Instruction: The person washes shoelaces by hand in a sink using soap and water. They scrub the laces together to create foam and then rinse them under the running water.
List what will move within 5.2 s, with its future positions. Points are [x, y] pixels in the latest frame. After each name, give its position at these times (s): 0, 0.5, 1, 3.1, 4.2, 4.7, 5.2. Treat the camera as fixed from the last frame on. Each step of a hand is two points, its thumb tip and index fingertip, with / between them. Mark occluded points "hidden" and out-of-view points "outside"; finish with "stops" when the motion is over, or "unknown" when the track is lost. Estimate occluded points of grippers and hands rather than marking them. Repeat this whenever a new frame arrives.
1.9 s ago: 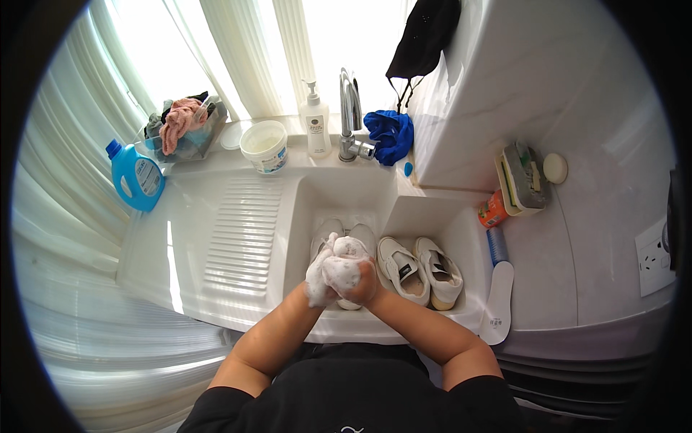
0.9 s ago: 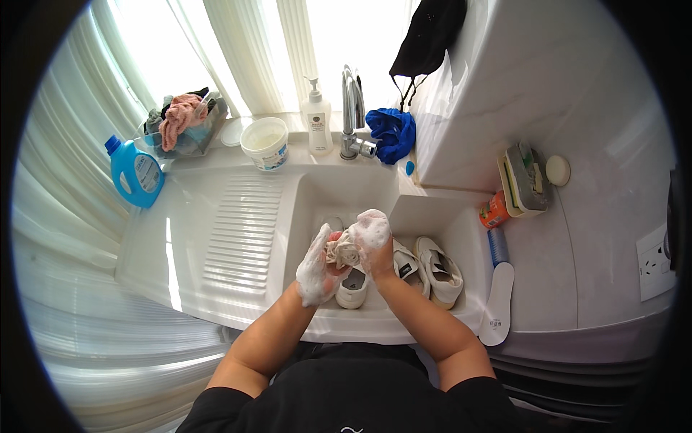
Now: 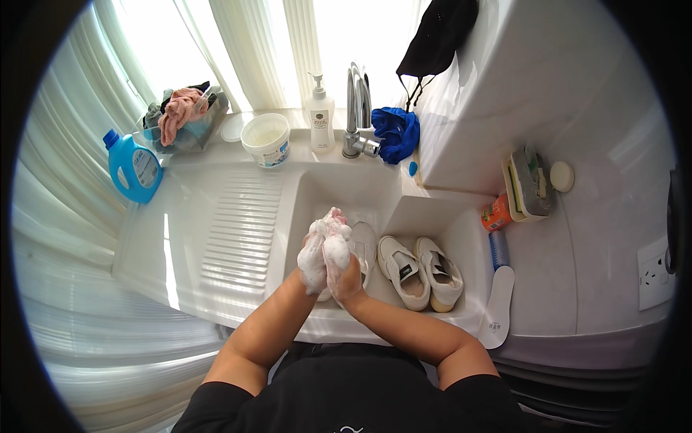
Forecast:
bundle of white shoelaces: [330, 231] [347, 235] [329, 230] [341, 240] [342, 223] [330, 223] [323, 232]
left hand: [331, 231]/[345, 218] [347, 250]/[358, 222] [334, 237]/[344, 216] [336, 246]/[338, 234] [334, 219]/[342, 213] [333, 243]/[330, 213] [329, 233]/[334, 225]
right hand: [335, 239]/[336, 220] [342, 222]/[341, 218] [330, 244]/[337, 218] [334, 255]/[336, 241] [370, 156]/[375, 154] [365, 189]/[366, 180] [346, 231]/[339, 227]

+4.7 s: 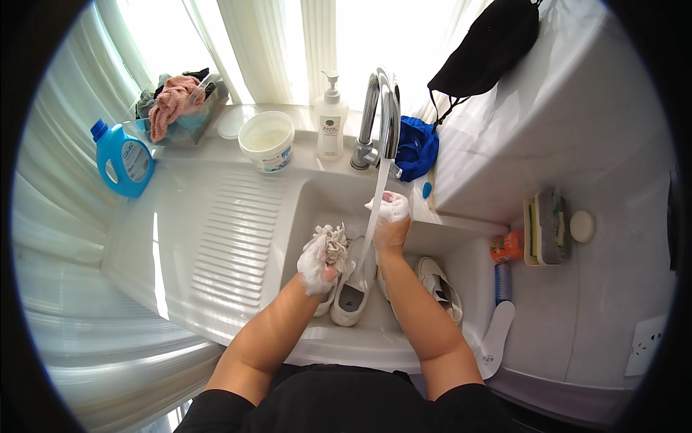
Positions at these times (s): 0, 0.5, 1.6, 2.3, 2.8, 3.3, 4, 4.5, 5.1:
bundle of white shoelaces: [332, 244] [324, 251] [370, 236] [364, 253] hidden hidden [351, 240] [357, 233] [378, 255]
left hand: [334, 268]/[333, 231] [331, 254]/[335, 244] [372, 225]/[371, 226] [354, 235]/[366, 241] [353, 242]/[364, 243] [346, 225]/[363, 232] [332, 227]/[356, 223] [346, 213]/[359, 210] [387, 226]/[382, 228]
right hand: [373, 206]/[375, 196] [348, 249]/[341, 243] [383, 236]/[381, 235] [357, 239]/[354, 232] [358, 238]/[357, 231] [356, 239]/[353, 225] [362, 203]/[355, 219] [368, 209]/[361, 204] [390, 219]/[376, 218]

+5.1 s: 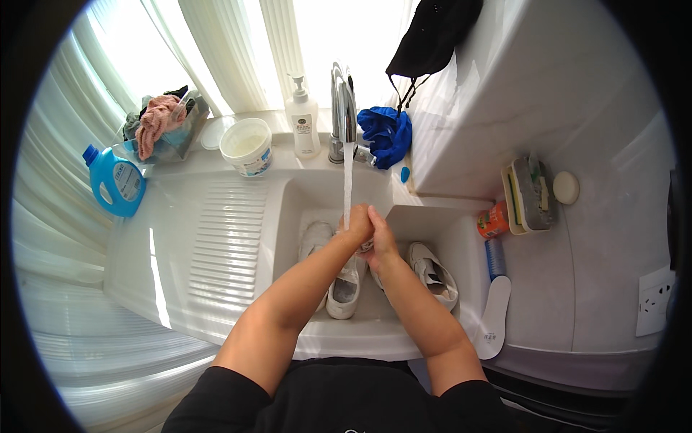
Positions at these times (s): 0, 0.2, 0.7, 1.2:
bundle of white shoelaces: [367, 245] [353, 245] [345, 241] hidden
left hand: [372, 216]/[369, 218] [364, 228]/[358, 227] [346, 223]/[355, 224] [330, 220]/[344, 226]
right hand: [372, 207]/[360, 208] [354, 216]/[358, 214] [346, 226]/[344, 224] [340, 230]/[339, 221]

